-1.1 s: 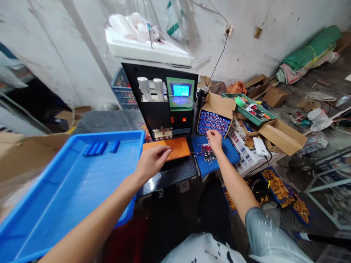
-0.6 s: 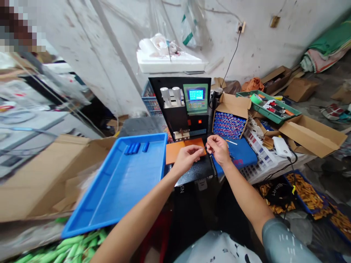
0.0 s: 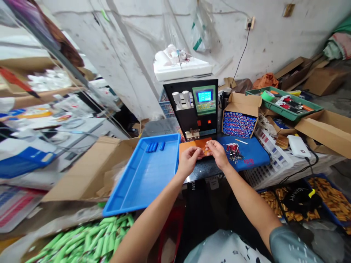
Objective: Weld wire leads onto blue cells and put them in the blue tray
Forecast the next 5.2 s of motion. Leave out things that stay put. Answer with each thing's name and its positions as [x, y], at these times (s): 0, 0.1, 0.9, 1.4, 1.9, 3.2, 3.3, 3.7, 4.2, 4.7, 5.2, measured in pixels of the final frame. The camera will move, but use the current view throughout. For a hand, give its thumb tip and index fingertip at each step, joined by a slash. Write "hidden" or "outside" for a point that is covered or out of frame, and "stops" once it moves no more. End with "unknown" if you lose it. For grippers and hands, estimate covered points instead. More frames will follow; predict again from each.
blue cylindrical cell: [162, 146] [162, 146] [162, 145] [192, 146] [196, 145] stops
red and black wire lead: [203, 150] [201, 149] [212, 151] [212, 148] [202, 144] [197, 142] stops
left hand: [202, 149]/[201, 152] [202, 150]/[200, 153] [162, 148]/[161, 147] [192, 148]/[191, 146] [199, 147]/[198, 145] stops
right hand: [207, 144]/[207, 145] [203, 148]/[203, 148] [212, 148]/[212, 151] [212, 146]/[212, 148] [203, 141]/[202, 144] [196, 141]/[196, 143] [196, 141]/[196, 143] [195, 141]/[195, 142] [195, 140]/[196, 142] [196, 141]/[197, 142] [198, 145]/[199, 147]

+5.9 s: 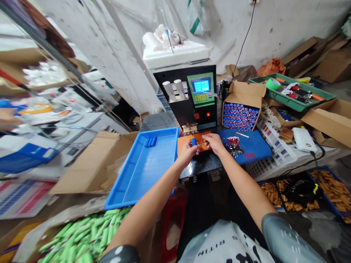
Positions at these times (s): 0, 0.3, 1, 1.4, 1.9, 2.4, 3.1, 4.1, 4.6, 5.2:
red and black wire lead: [201, 139] [201, 139] [199, 141] [199, 140] [199, 140] [199, 140] [197, 135] [195, 135] [195, 135] hidden
left hand: [201, 146]/[197, 143] [203, 145]/[196, 142] [194, 143]/[192, 140] [194, 141]/[191, 142] [198, 141]/[193, 144] [196, 142]/[193, 144] [196, 141]/[197, 138] [196, 140]/[196, 139] stops
right hand: [201, 136]/[204, 140] [200, 137]/[203, 141] [200, 139]/[201, 143] [200, 139]/[201, 143] [200, 140]/[201, 143] [200, 139]/[200, 143] [197, 133]/[197, 138] [194, 134]/[196, 138] [194, 134]/[196, 138] [211, 136]/[210, 136]

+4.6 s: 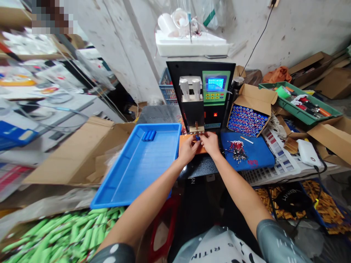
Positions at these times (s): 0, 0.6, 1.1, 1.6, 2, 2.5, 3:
blue cylindrical cell: [197, 138] [200, 140] [248, 121] [252, 115] [250, 114] hidden hidden
left hand: [201, 141]/[200, 139] [205, 142]/[202, 144] [253, 125]/[247, 125] [253, 117]/[250, 114] [252, 116]/[253, 112] [254, 115]/[256, 114] [253, 114]/[253, 113]
right hand: [199, 134]/[200, 138] [217, 138]/[216, 138] [273, 121]/[273, 120] [266, 118]/[268, 116] [263, 115]/[264, 112] stops

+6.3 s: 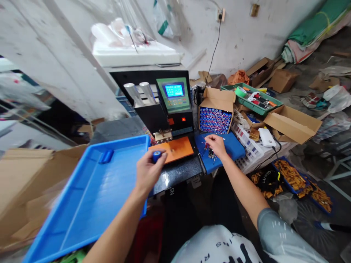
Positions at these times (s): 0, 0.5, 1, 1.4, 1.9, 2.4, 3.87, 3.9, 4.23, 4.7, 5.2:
blue cylindrical cell: [157, 156] [174, 159] [168, 162] [166, 160] [164, 157] [165, 146] [168, 145] stops
red and black wire lead: [206, 141] [186, 155] [185, 151] [175, 158] [179, 154] [178, 148] [170, 142] [171, 142] [170, 141] [172, 143] [172, 144]
left hand: [171, 153]/[169, 152] [181, 158]/[183, 155] [175, 160]/[176, 160] [175, 160]/[174, 161] [168, 158]/[170, 155] [171, 149]/[171, 147] [171, 148]/[172, 144] stops
right hand: [205, 139]/[205, 141] [187, 156]/[190, 157] [188, 149]/[183, 151] [175, 158]/[177, 158] [179, 152]/[181, 153] [179, 145]/[180, 147] [171, 142]/[170, 144] [171, 142]/[170, 144] [170, 143]/[170, 144] [172, 143]/[173, 145] [172, 145]/[175, 149]

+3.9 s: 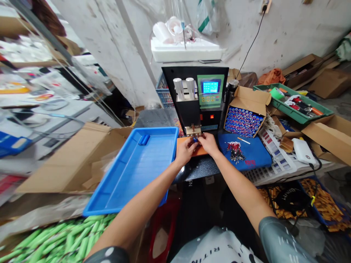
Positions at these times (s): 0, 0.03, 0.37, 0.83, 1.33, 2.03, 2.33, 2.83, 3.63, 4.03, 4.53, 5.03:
blue cylindrical cell: [195, 140] [195, 140] [195, 139] [195, 140] [196, 141] [196, 143] [196, 142] [199, 146] [195, 142] stops
red and black wire lead: [197, 137] [198, 137] [198, 137] [199, 139] [199, 140] [200, 142] [200, 141] [202, 144] [203, 142] [201, 140] [199, 138] [198, 137]
left hand: [198, 143]/[198, 140] [198, 143]/[198, 140] [199, 143]/[199, 139] [199, 143]/[199, 141] [200, 144]/[199, 140] [196, 150]/[195, 152] [196, 148]/[196, 150] [196, 153]/[201, 143] [198, 144]/[195, 147] [198, 145]/[197, 143] stops
right hand: [198, 138]/[197, 140] [198, 138]/[197, 140] [197, 138]/[197, 140] [199, 139]/[199, 141] [199, 141]/[200, 144] [198, 142]/[200, 145] [197, 145]/[199, 147] [202, 142]/[203, 145] [202, 138]/[203, 141] [202, 137]/[201, 140] [199, 137]/[198, 139] [198, 138]/[197, 140]

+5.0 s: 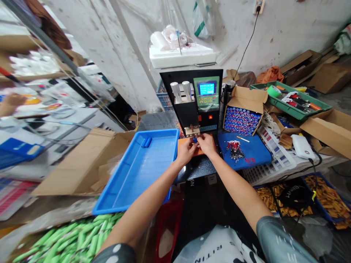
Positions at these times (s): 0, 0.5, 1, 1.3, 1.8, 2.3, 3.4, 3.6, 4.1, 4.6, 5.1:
blue cylindrical cell: [195, 140] [195, 140] [195, 140] [196, 143] [228, 133] [259, 126] [252, 119] [251, 117] [249, 115] hidden hidden
red and black wire lead: [197, 137] [197, 137] [198, 137] [209, 138] [232, 140] hidden hidden hidden hidden hidden hidden
left hand: [198, 143]/[197, 141] [197, 144]/[197, 141] [198, 144]/[197, 143] [200, 146]/[197, 147] [233, 136]/[228, 127] [252, 116]/[253, 111] [249, 112]/[252, 112] [249, 112]/[252, 112] [248, 113]/[252, 112] [249, 114]/[252, 113] [249, 117]/[253, 113]
right hand: [198, 138]/[197, 140] [197, 138]/[197, 139] [197, 137]/[197, 140] [205, 144]/[205, 148] [232, 140]/[227, 140] [261, 129]/[257, 132] [252, 120]/[249, 124] [251, 118]/[247, 123] [250, 113]/[245, 116] [252, 127]/[248, 129] [251, 140]/[249, 140]

